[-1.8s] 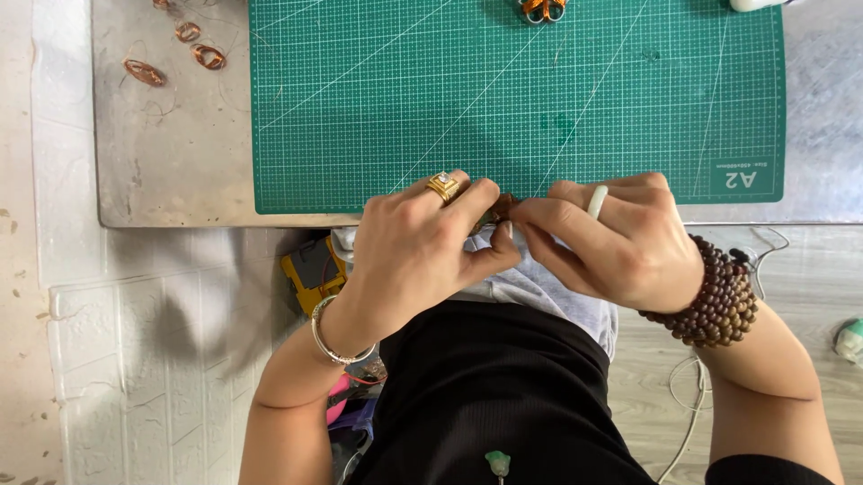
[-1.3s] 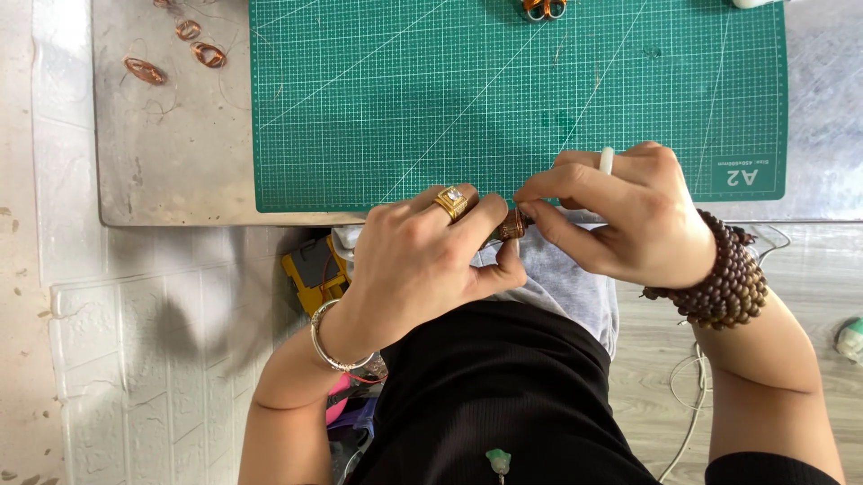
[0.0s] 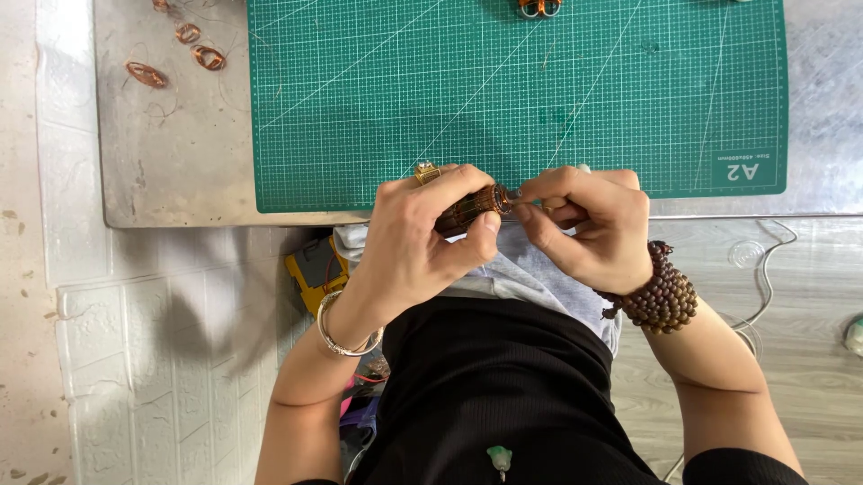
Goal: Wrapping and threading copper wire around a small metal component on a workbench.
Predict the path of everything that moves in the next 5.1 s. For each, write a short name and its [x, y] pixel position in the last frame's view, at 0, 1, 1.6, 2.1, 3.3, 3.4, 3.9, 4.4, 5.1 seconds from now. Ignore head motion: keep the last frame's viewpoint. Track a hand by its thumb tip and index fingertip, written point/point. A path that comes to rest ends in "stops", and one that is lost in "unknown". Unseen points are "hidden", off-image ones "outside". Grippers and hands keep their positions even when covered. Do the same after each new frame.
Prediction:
copper-wound motor armature: [472, 209] [473, 194] [467, 190] [468, 182] [497, 233] [497, 234] [474, 213] [470, 186] [488, 223]
thin copper wire strand: [516, 201] [518, 199] [511, 192] [505, 185] [518, 209] [517, 207] [522, 192] [510, 206] [514, 209]
left hand: [496, 213]/[485, 210] [491, 194]/[498, 204] [493, 195]/[491, 197] [496, 185]/[492, 183] [511, 244]/[494, 217] [510, 248]/[491, 222] [500, 229]/[491, 200] [494, 198]/[491, 163] [502, 238]/[497, 201]
right hand: [517, 204]/[524, 205] [521, 200]/[520, 201] [520, 196]/[515, 195] [518, 197]/[513, 195] [521, 195]/[520, 185] [522, 194]/[518, 189] [516, 199]/[518, 201] [525, 205]/[527, 207] [526, 201]/[526, 191]

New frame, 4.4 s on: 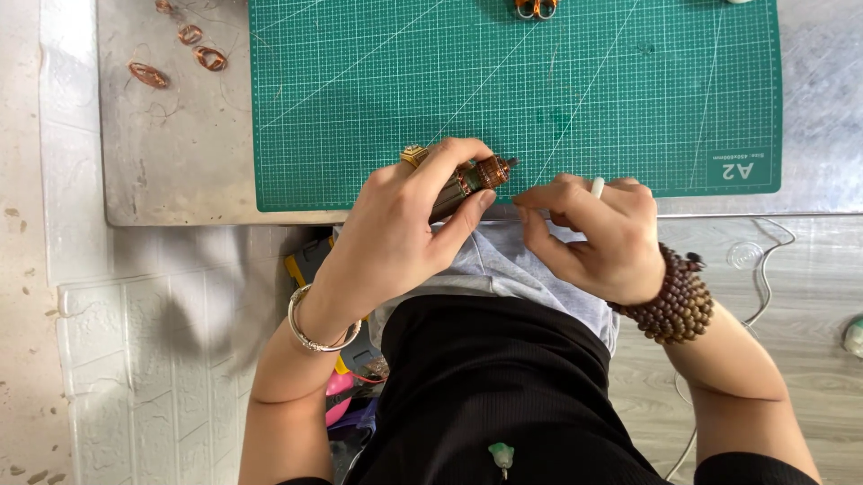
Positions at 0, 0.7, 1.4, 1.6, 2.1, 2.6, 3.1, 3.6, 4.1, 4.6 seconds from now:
copper-wound motor armature: [468, 183] [485, 220] [491, 241] [490, 243] [442, 207] [427, 184] [432, 188] [450, 216] [492, 243] [500, 244]
thin copper wire strand: [507, 203] [511, 206] [515, 209] [508, 200] [515, 186] [492, 182] [496, 187] [523, 178] [553, 96] [553, 96]
left hand: [491, 195]/[488, 161] [500, 235]/[494, 198] [510, 252]/[494, 221] [513, 251]/[493, 219] [475, 215]/[479, 181] [453, 184]/[458, 157] [457, 193]/[464, 165] [482, 214]/[467, 182] [509, 247]/[496, 226] [521, 248]/[499, 231]
right hand: [522, 202]/[524, 204] [523, 198]/[523, 188] [515, 199]/[516, 202] [511, 191]/[509, 204] [518, 184]/[518, 189] [524, 193]/[523, 199] [528, 196]/[530, 201] [531, 178]/[527, 179] [515, 214]/[503, 141] [525, 218]/[514, 221]

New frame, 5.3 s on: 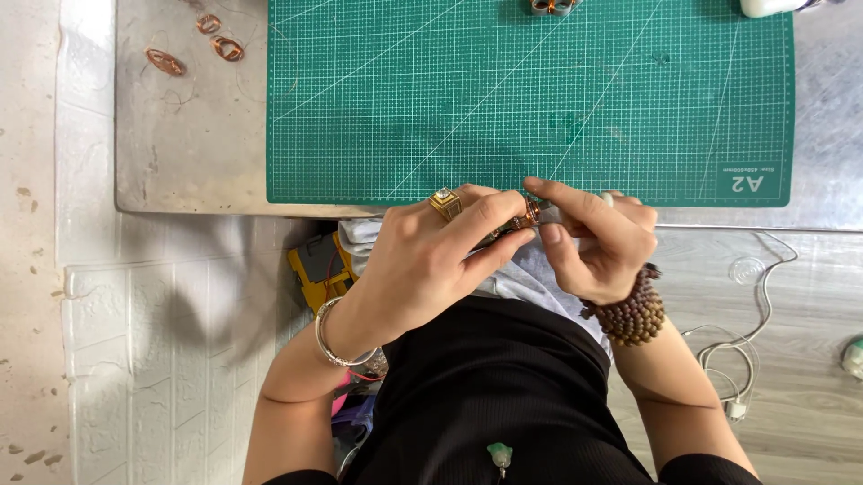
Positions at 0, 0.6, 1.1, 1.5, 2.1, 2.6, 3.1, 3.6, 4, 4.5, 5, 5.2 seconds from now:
copper-wound motor armature: [512, 222] [520, 238] [528, 248] [534, 256] [518, 252] [484, 200] [486, 198] [501, 228] [511, 240] [523, 250] [478, 244] [470, 245]
thin copper wire strand: [591, 128] [589, 126] [597, 131] [591, 144] [551, 207] [622, 170] [524, 223] [653, 133] [528, 209] [578, 100] [529, 212] [529, 197]
left hand: [531, 232]/[520, 208] [540, 243]/[525, 226] [541, 251]/[525, 238] [543, 257]/[527, 245] [545, 257]/[540, 227] [518, 211]/[508, 173] [516, 226]/[506, 167] [519, 236]/[509, 214] [523, 246]/[513, 218] [535, 249]/[521, 230] [515, 249]/[500, 215] [510, 248]/[494, 216]
right hand: [551, 220]/[537, 180] [549, 199]/[536, 192] [533, 192]/[523, 190] [534, 202]/[524, 203] [537, 231]/[521, 227] [535, 224]/[530, 212] [533, 238]/[535, 223] [529, 211]/[534, 194] [528, 207]/[529, 207] [532, 202]/[539, 224] [546, 187]/[547, 199] [554, 172]/[558, 185]

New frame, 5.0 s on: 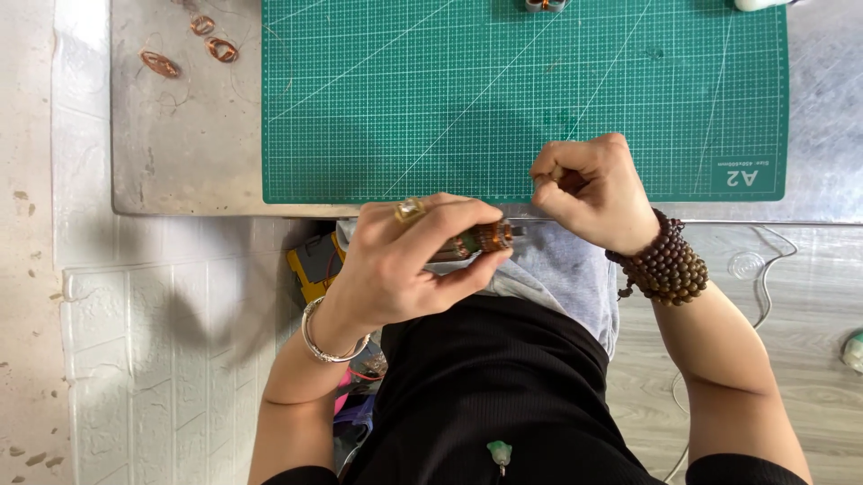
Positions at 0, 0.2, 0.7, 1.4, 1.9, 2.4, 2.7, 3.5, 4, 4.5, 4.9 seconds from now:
copper-wound motor armature: [471, 242] [462, 243] [415, 256] [493, 221] [512, 212] [513, 211] [511, 206] [453, 207] [468, 195] [484, 211] [491, 198]
thin copper wire strand: [523, 210] [523, 195] [492, 189] [557, 155] [651, 105] [645, 111] [641, 116] [510, 222] [509, 189] [515, 199] [574, 136]
left hand: [508, 246]/[492, 212] [501, 246]/[485, 214] [462, 258]/[437, 218] [505, 217]/[489, 197] [511, 214]/[503, 192] [510, 214]/[502, 193] [502, 202]/[500, 190] [494, 207]/[477, 174] [493, 196]/[489, 169] [478, 202]/[502, 174] [483, 199]/[503, 172]
right hand: [540, 184]/[541, 196] [548, 169]/[552, 182] [574, 132]/[574, 148] [609, 196]/[600, 206] [528, 231]/[535, 227] [532, 237]/[533, 231] [526, 231]/[526, 224] [508, 241]/[492, 241] [514, 193]/[516, 182] [523, 199]/[537, 213] [522, 193]/[542, 211]

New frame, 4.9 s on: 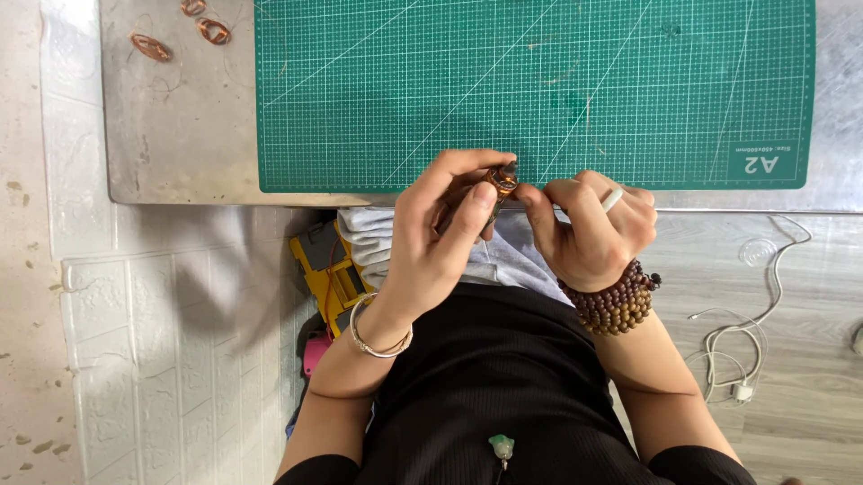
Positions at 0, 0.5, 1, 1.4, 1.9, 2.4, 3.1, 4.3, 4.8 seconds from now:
copper-wound motor armature: [495, 189] [489, 195] [500, 178] [507, 178] [511, 183] [518, 179] [498, 182] [515, 246] [523, 273]
thin copper wire strand: [585, 121] [590, 122] [591, 124] [593, 123] [588, 125] [591, 121] [526, 189] [544, 178] [530, 244]
left hand: [486, 190]/[508, 161] [500, 209]/[507, 152] [515, 200]/[495, 143] [518, 193]/[503, 147] [518, 198]/[506, 166] [517, 206]/[512, 168] [503, 193]/[501, 157] [523, 257]/[500, 219] [515, 265]/[507, 239]
right hand: [528, 183]/[550, 202] [532, 183]/[552, 201] [536, 177]/[555, 196] [540, 179]/[556, 198] [544, 179]/[558, 205] [543, 176]/[560, 208] [534, 187]/[544, 199] [536, 227]/[516, 199] [542, 250]/[533, 231]

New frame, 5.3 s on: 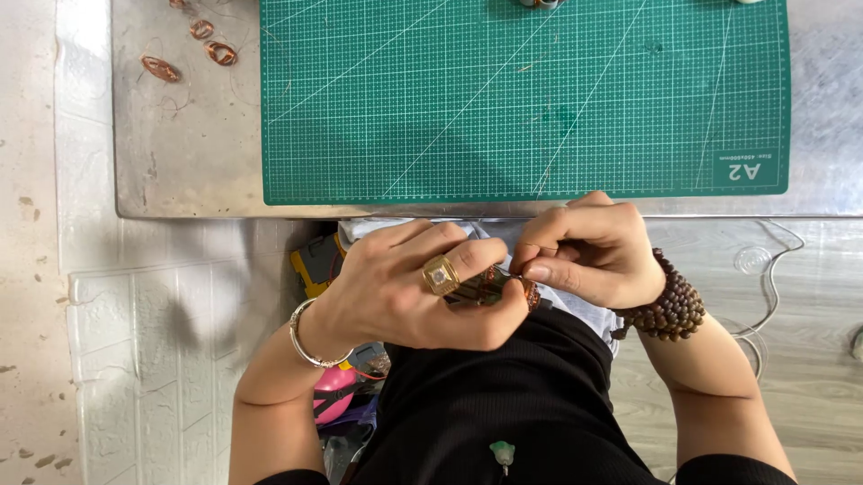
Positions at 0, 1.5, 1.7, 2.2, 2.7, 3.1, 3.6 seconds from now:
copper-wound motor armature: [491, 287] [511, 279] [519, 271] [481, 238] [475, 225] [472, 222] [471, 204]
thin copper wire strand: [539, 182] [535, 162] [535, 162] [559, 166] [521, 213] [515, 216] [514, 219]
left hand: [498, 266]/[522, 290] [535, 282]/[539, 282] [552, 289]/[527, 269] [507, 245]/[525, 218] [498, 235]/[516, 199] [489, 233]/[514, 207] [482, 222]/[499, 175]
right hand: [527, 269]/[524, 266] [548, 252]/[540, 253] [547, 253]/[539, 255] [536, 225]/[538, 236] [527, 215]/[532, 230] [520, 211]/[525, 226] [524, 219]/[530, 220]

